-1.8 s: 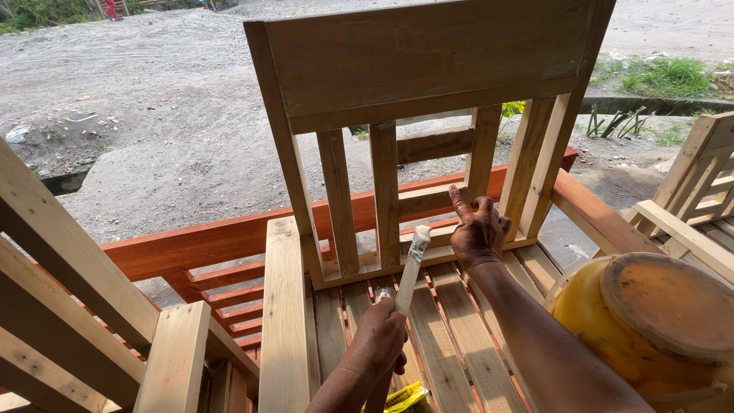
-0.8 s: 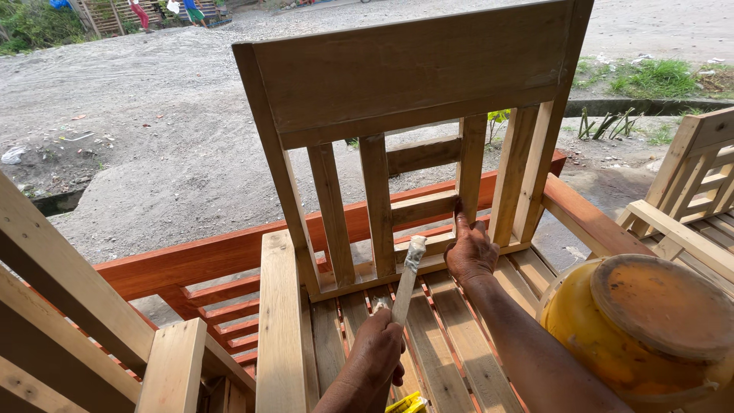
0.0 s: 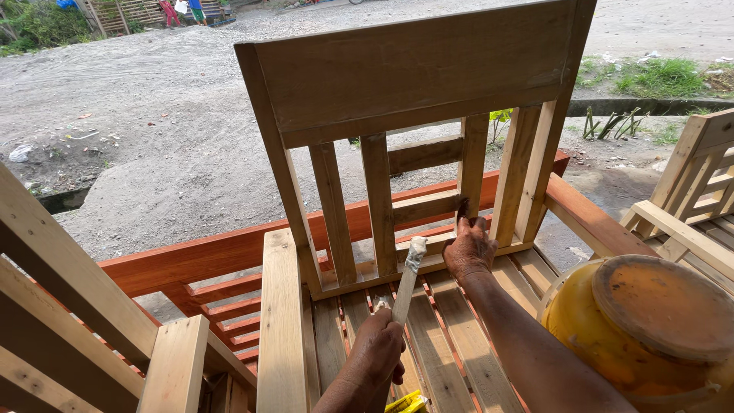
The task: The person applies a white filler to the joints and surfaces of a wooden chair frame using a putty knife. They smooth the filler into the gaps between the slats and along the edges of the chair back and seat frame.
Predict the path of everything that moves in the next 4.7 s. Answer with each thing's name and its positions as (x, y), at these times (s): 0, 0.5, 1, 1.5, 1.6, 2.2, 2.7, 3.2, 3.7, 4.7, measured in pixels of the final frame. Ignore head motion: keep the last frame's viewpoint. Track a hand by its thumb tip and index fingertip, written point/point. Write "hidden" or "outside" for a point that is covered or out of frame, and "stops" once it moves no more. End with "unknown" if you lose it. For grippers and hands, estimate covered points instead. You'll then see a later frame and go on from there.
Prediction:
long flat putty knife with white filler on its tip: (398, 319) (399, 318) (401, 319) (409, 314) (411, 314) (415, 317) (446, 303) (468, 284) (462, 287) (457, 293)
left hand: (394, 327)/(401, 334) (395, 325)/(402, 334) (397, 324)/(404, 333) (405, 323)/(415, 329) (407, 322)/(414, 331) (412, 318)/(422, 325) (443, 304)/(454, 311) (462, 288)/(473, 294) (458, 290)/(472, 293) (454, 290)/(471, 292)
right hand: (455, 242)/(464, 218) (453, 246)/(461, 231) (455, 250)/(459, 236) (451, 266)/(444, 249) (451, 266)/(442, 247) (458, 272)/(449, 251) (497, 270)/(500, 244) (525, 252)/(540, 233) (557, 293)/(580, 282) (505, 278)/(517, 261)

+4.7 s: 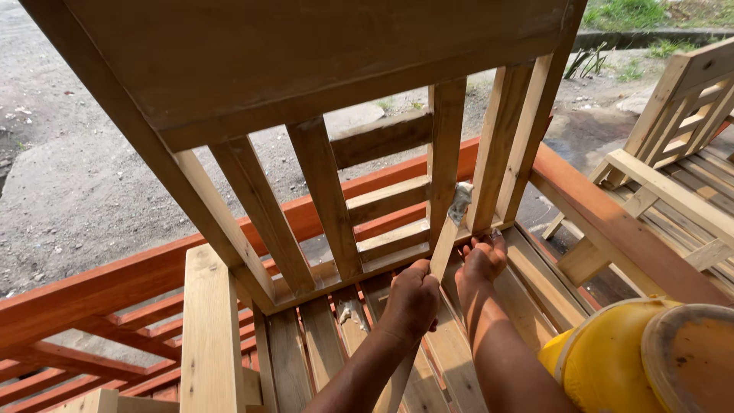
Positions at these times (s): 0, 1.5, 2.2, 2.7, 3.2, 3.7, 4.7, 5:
long flat putty knife with white filler on its tip: (431, 281) (423, 286) (430, 294) (416, 299) (416, 299) (425, 302) (431, 297) (436, 298)
left hand: (428, 278)/(447, 277) (422, 280)/(436, 283) (428, 290)/(438, 295) (417, 290)/(429, 297) (418, 292)/(426, 302) (425, 292)/(440, 295) (429, 285)/(443, 287) (432, 286)/(447, 288)
right hand: (479, 246)/(491, 226) (477, 238)/(477, 225) (480, 248)/(467, 215) (479, 259)/(479, 228) (463, 249)/(470, 230) (473, 243)/(488, 224) (464, 246)/(479, 226) (468, 249)/(477, 234)

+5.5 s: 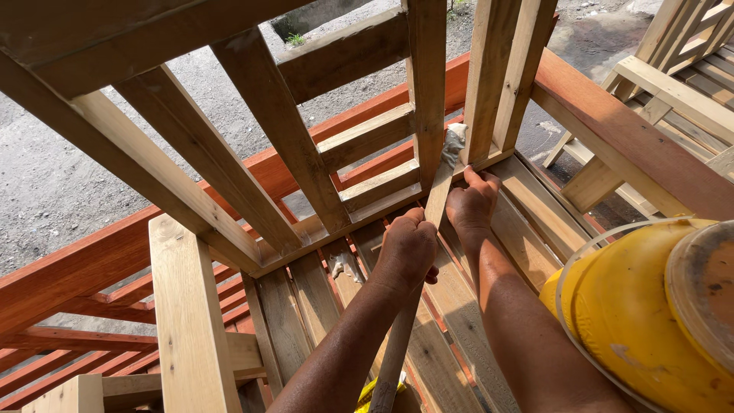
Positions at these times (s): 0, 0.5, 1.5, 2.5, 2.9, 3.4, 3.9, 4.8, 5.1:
right hand: (466, 174)/(472, 169) (465, 186)/(470, 172) (464, 188)/(464, 180) (446, 189)/(459, 162) (451, 204)/(464, 175) (455, 201)/(458, 168) (453, 185)/(446, 167) (439, 194)/(436, 174) (443, 194)/(438, 184)

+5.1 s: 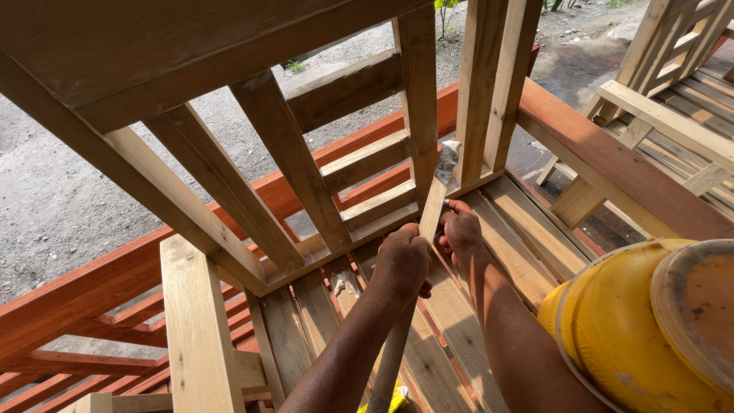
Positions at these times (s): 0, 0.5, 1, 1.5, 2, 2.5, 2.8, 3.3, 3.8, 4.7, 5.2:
long flat putty knife with white filler on its tip: (422, 252) (422, 253) (423, 254) (421, 254) (418, 258) (415, 259) (416, 258) (417, 261) (420, 267) (430, 272) (437, 263)
left hand: (417, 242)/(434, 246) (418, 242)/(434, 246) (420, 241)/(435, 245) (417, 242)/(433, 244) (415, 243)/(430, 245) (410, 245)/(425, 250) (411, 244)/(427, 246) (409, 248)/(423, 252) (418, 253)/(425, 257) (430, 258)/(438, 258) (439, 246)/(454, 252)
right hand: (443, 213)/(437, 203) (436, 215)/(429, 196) (443, 210)/(436, 200) (428, 202)/(427, 192) (439, 214)/(438, 193) (464, 205)/(465, 181) (476, 194)/(456, 178) (463, 199)/(454, 179) (469, 202)/(464, 180) (488, 221)/(482, 195) (493, 192)/(485, 167)

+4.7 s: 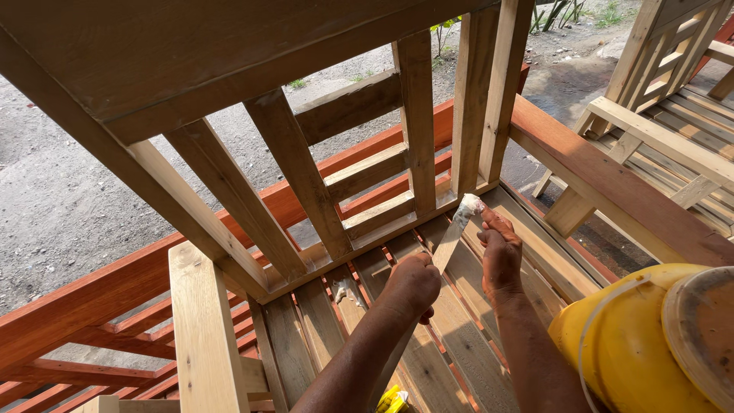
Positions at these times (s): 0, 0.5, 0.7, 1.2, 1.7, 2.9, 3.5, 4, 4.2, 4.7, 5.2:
long flat putty knife with white filler on its tip: (429, 281) (435, 273) (439, 267) (444, 262) (465, 246) (470, 264) (399, 297) (420, 248) (433, 243) (446, 239) (452, 242)
left hand: (429, 268)/(436, 267) (437, 256)/(452, 262) (441, 257)/(455, 259) (445, 252)/(464, 246) (469, 234)/(484, 223) (466, 267)/(485, 270) (395, 291)/(408, 302) (419, 236)/(429, 246) (433, 231)/(439, 241) (449, 227)/(450, 235) (455, 231)/(457, 240)
right hand: (485, 231)/(479, 206) (489, 203)/(481, 179) (488, 193)/(485, 164) (496, 178)/(489, 140) (625, 129)/(584, 110) (559, 158)/(500, 130) (480, 192)/(442, 167) (473, 201)/(460, 184) (464, 210)/(452, 199) (466, 203)/(457, 198) (449, 211)/(443, 194)

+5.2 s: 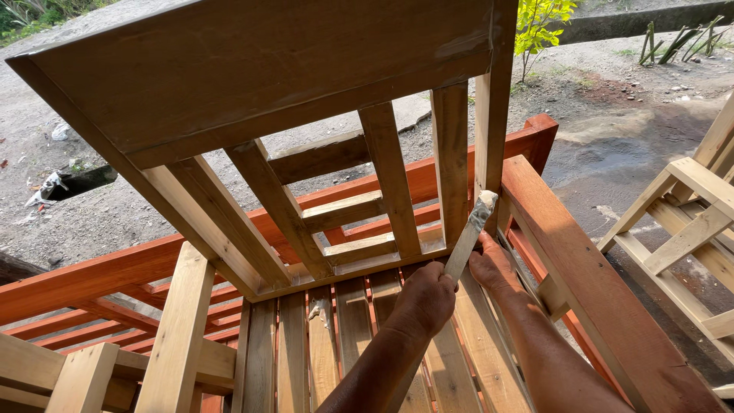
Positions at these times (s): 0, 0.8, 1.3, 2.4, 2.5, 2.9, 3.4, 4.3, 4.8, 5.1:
left hand: (448, 276)/(452, 286) (451, 273)/(456, 282) (451, 273)/(456, 284) (454, 271)/(461, 279) (454, 273)/(462, 282) (453, 271)/(461, 280) (460, 273)/(469, 287) (456, 275)/(463, 284) (453, 274)/(460, 282) (450, 276)/(457, 286)
right hand: (470, 252)/(470, 233) (475, 262)/(469, 247) (463, 253)/(470, 224) (470, 268)/(463, 249) (473, 266)/(464, 251) (476, 256)/(475, 238) (462, 245)/(461, 238) (445, 239)/(437, 235) (458, 248)/(454, 246) (480, 264)/(481, 235)

